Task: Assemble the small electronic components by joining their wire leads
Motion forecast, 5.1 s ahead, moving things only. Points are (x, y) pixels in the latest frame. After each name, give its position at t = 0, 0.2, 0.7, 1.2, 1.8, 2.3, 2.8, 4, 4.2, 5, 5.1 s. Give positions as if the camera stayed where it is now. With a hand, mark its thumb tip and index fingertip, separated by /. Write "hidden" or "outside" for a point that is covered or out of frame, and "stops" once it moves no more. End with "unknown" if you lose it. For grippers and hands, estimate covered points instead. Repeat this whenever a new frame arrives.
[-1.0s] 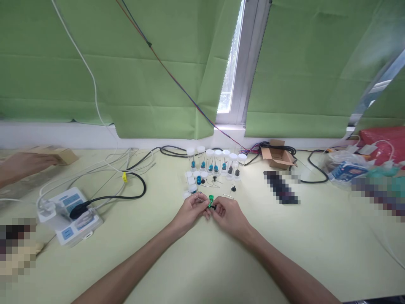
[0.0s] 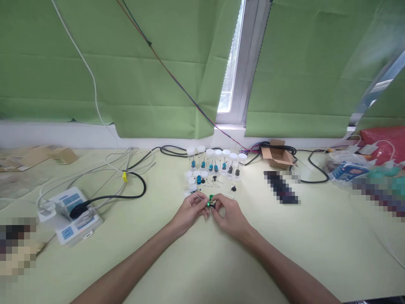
right hand: (216, 209)/(210, 204) (215, 210)/(210, 203) (214, 210)/(211, 204) (211, 208)/(212, 204) (210, 205)/(214, 203) (210, 204)/(215, 203) (210, 202)/(215, 202) (212, 201)/(216, 202) stops

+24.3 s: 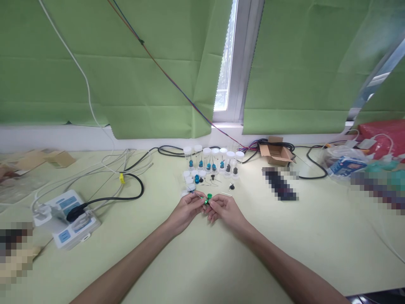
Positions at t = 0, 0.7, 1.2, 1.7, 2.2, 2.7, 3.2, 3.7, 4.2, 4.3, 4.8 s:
right hand: (209, 200)/(209, 206) (209, 199)/(212, 204) (210, 197)/(212, 203) (210, 196)/(212, 204) (210, 196)/(212, 202) stops

